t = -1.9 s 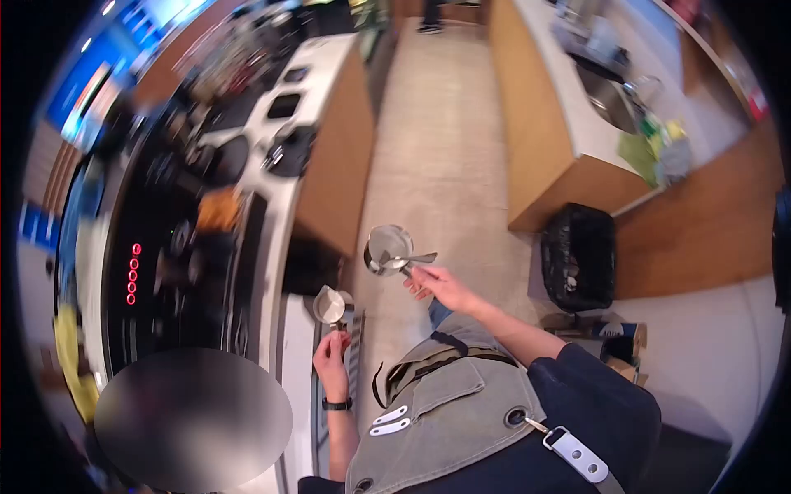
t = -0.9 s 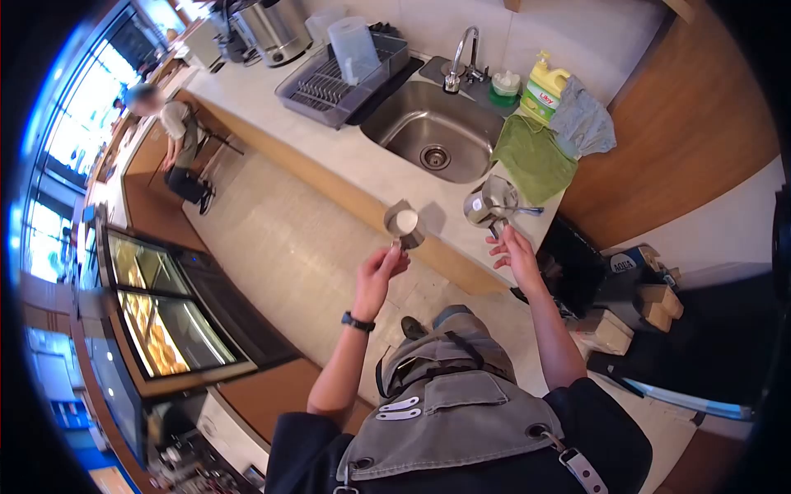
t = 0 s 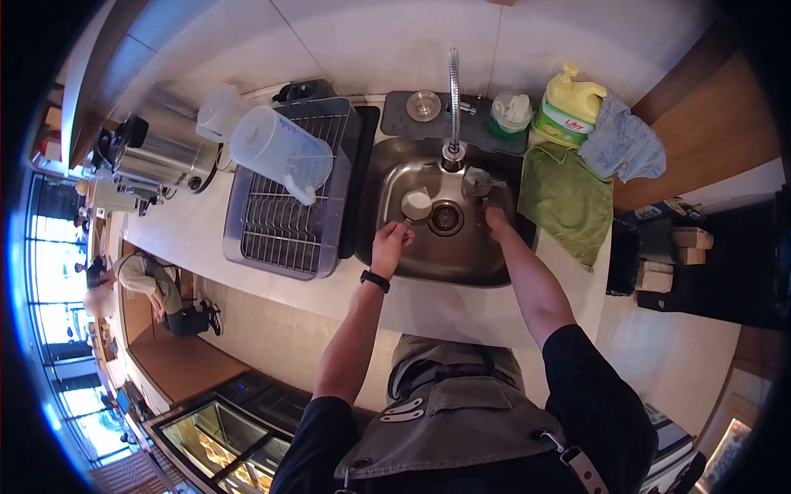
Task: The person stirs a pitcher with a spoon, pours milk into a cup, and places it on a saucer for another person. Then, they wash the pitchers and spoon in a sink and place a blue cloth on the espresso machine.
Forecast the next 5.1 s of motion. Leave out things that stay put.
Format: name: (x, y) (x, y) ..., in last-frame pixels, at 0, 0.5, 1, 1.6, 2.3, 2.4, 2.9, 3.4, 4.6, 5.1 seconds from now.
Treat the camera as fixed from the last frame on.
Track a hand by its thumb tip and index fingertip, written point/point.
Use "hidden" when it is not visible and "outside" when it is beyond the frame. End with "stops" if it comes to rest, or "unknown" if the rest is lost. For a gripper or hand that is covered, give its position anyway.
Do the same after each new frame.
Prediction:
small steel milk pitcher: (417, 205) (431, 188) (438, 179) (443, 177) (440, 182) (441, 183) (438, 191) (443, 200) stops
left hand: (403, 224)/(410, 231) (422, 203)/(427, 208) (429, 196)/(434, 202) (436, 189)/(439, 199) (433, 199)/(436, 208) (432, 200)/(436, 209) (426, 186)/(425, 199) (453, 201)/(443, 184) (431, 178)/(442, 181) (431, 179)/(441, 185)
right hand: (483, 203)/(478, 205) (474, 88)/(473, 83) (474, 100)/(476, 102) (440, 156)/(443, 143) (441, 165)/(443, 143) (445, 173)/(453, 141) (436, 214)/(435, 198) (446, 215)/(450, 192) (447, 197)/(454, 186) (446, 192)/(451, 189)

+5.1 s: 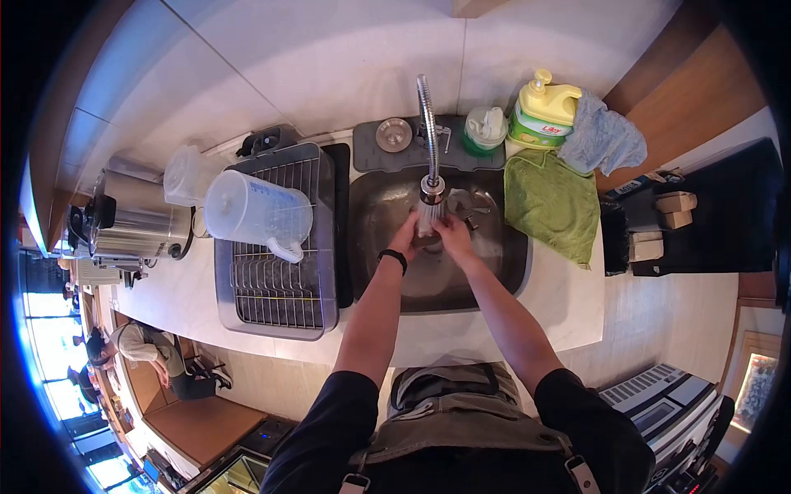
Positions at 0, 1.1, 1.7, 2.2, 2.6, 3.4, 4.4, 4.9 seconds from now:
small steel milk pitcher: (428, 231) (437, 224) (420, 226) (426, 235) (433, 214) (443, 244) (394, 275) (397, 274)
translucent plastic measuring jug: (258, 212) (258, 212) (258, 212) (258, 212) (258, 212) (258, 212) (252, 218) (205, 252)
left hand: (416, 211)/(427, 214) (425, 210)/(425, 194) (408, 214)/(421, 215) (417, 232)/(414, 225) (440, 228)/(417, 203) (448, 232)/(427, 241) (403, 294)/(393, 264) (401, 290)/(396, 256)
right hand: (434, 221)/(438, 217) (440, 232)/(439, 217) (418, 230)/(416, 205) (434, 229)/(436, 226) (443, 229)/(449, 229) (453, 230)/(454, 222) (219, 250)/(207, 183) (177, 284)/(156, 225)

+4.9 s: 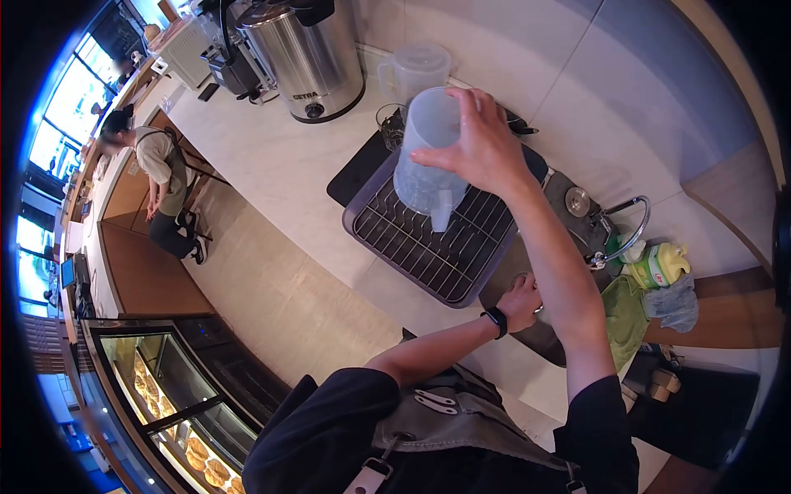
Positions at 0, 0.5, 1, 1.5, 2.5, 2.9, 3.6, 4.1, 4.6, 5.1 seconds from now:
small steel milk pitcher: (538, 300) (534, 301) (554, 288) (561, 206) (497, 146) stops
metal spoon: hidden hidden hidden (589, 294) (590, 305) (553, 296) (555, 257) (551, 290) (554, 275) (548, 279)
left hand: (529, 312)/(546, 287) (527, 312)/(545, 290) (550, 305)/(558, 274) (557, 230)/(569, 183) (558, 269)/(561, 264) (538, 266)/(538, 265) (561, 227)/(565, 230) (552, 272)/(554, 267) (561, 252)/(565, 251) (554, 251)/(559, 253)
right hand: (422, 156)/(458, 90) (400, 126)/(457, 93) (541, 153)/(549, 137) (599, 303)/(598, 296) (603, 310)/(598, 309) (564, 310)/(559, 306) (560, 281)/(554, 274) (559, 305)/(561, 298) (564, 293)/(556, 289) (554, 291)/(552, 286)

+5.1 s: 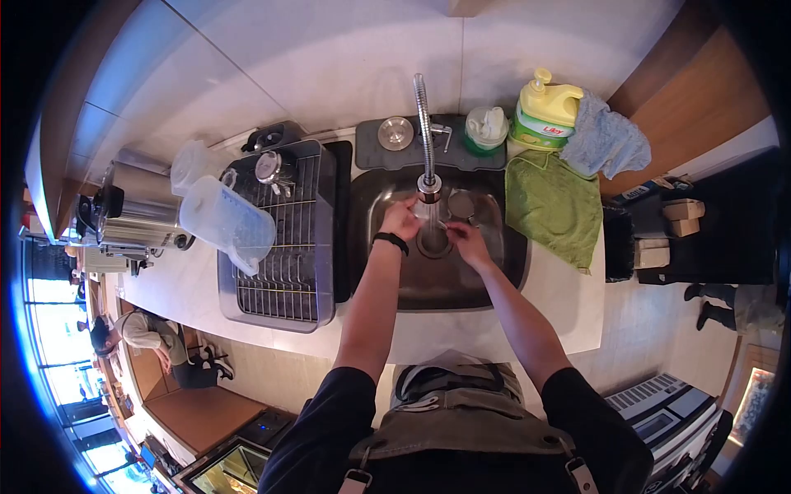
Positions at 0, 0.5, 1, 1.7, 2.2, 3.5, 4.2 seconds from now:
larger steel pitcher: (460, 205) (460, 205) (447, 223) (430, 247) (392, 254) (422, 220) (427, 222)
metal spoon: (435, 222) (447, 225) (426, 211) (421, 255) (224, 132) hidden hidden
left hand: (414, 195)/(423, 192) (421, 207)/(427, 201) (410, 200)/(415, 199) (424, 245)/(430, 242) (405, 266)/(408, 259) (411, 224)/(409, 210) (418, 222)/(422, 211)
right hand: (448, 230)/(445, 225) (460, 236)/(459, 231) (418, 210)/(417, 217) (435, 250)/(422, 242) (220, 111)/(212, 104) (443, 227)/(444, 238) (445, 231)/(448, 241)

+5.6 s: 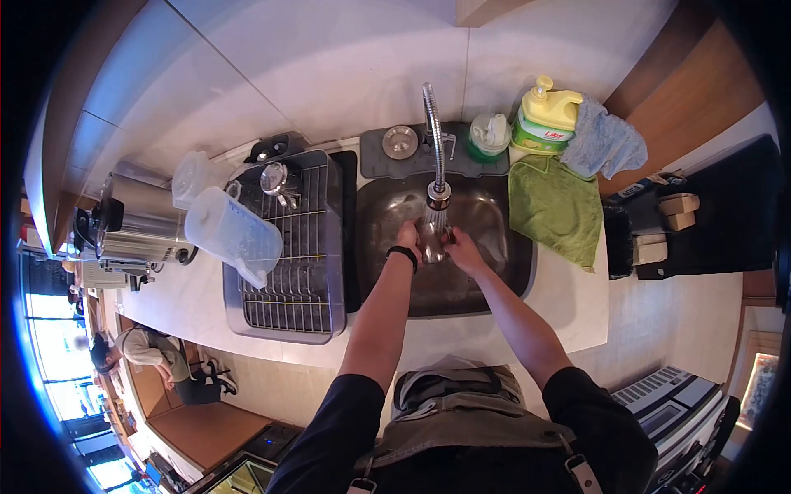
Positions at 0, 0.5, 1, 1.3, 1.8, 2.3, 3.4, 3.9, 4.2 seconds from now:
larger steel pitcher: (431, 240) (434, 222) (433, 231) (432, 231) (427, 234) (430, 237) (436, 235) (433, 228) (432, 231)
left hand: (413, 221)/(420, 228) (411, 209)/(422, 209) (409, 215)/(415, 214) (425, 229)/(430, 221) (409, 224)/(415, 217) (415, 222)/(426, 223) (408, 231)/(410, 213) (444, 242)/(420, 211) (446, 247)/(421, 216)
right hand: (444, 244)/(443, 232) (436, 242)/(446, 228) (441, 240)/(449, 236) (436, 245)/(444, 240) (435, 218)/(437, 208) (451, 233)/(449, 226) (445, 244)/(449, 238) (451, 239)/(461, 235) (448, 241)/(452, 232)

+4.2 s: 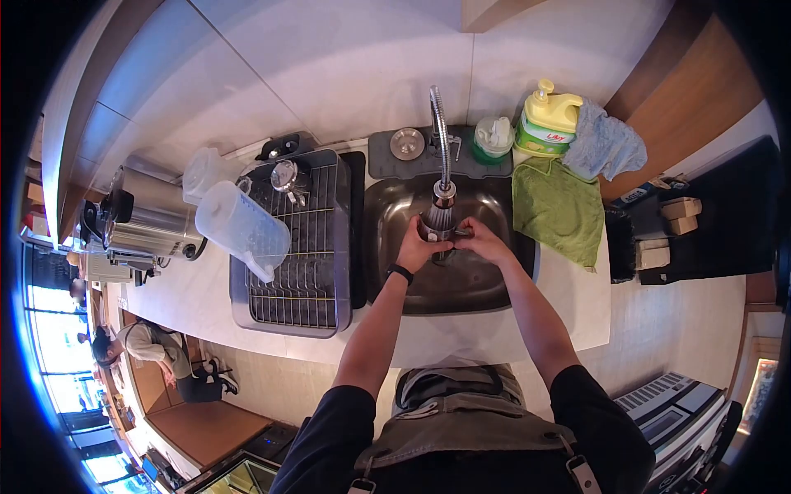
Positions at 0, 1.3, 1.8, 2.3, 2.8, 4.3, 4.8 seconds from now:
larger steel pitcher: (438, 230) (429, 266) (431, 262) (436, 267) (437, 259) (308, 170) (308, 170)
left hand: (451, 245)/(426, 215) (399, 254)/(428, 253) (397, 251)/(427, 249) (407, 240)/(440, 246) (408, 250)/(401, 242) (272, 215)/(289, 204) (450, 283)/(445, 263)
right hand: (453, 239)/(457, 231) (468, 171)/(464, 167) (459, 127)/(459, 121) (455, 288)/(417, 256) (417, 286)/(429, 235) (276, 201)/(287, 193) (483, 295)/(479, 274)

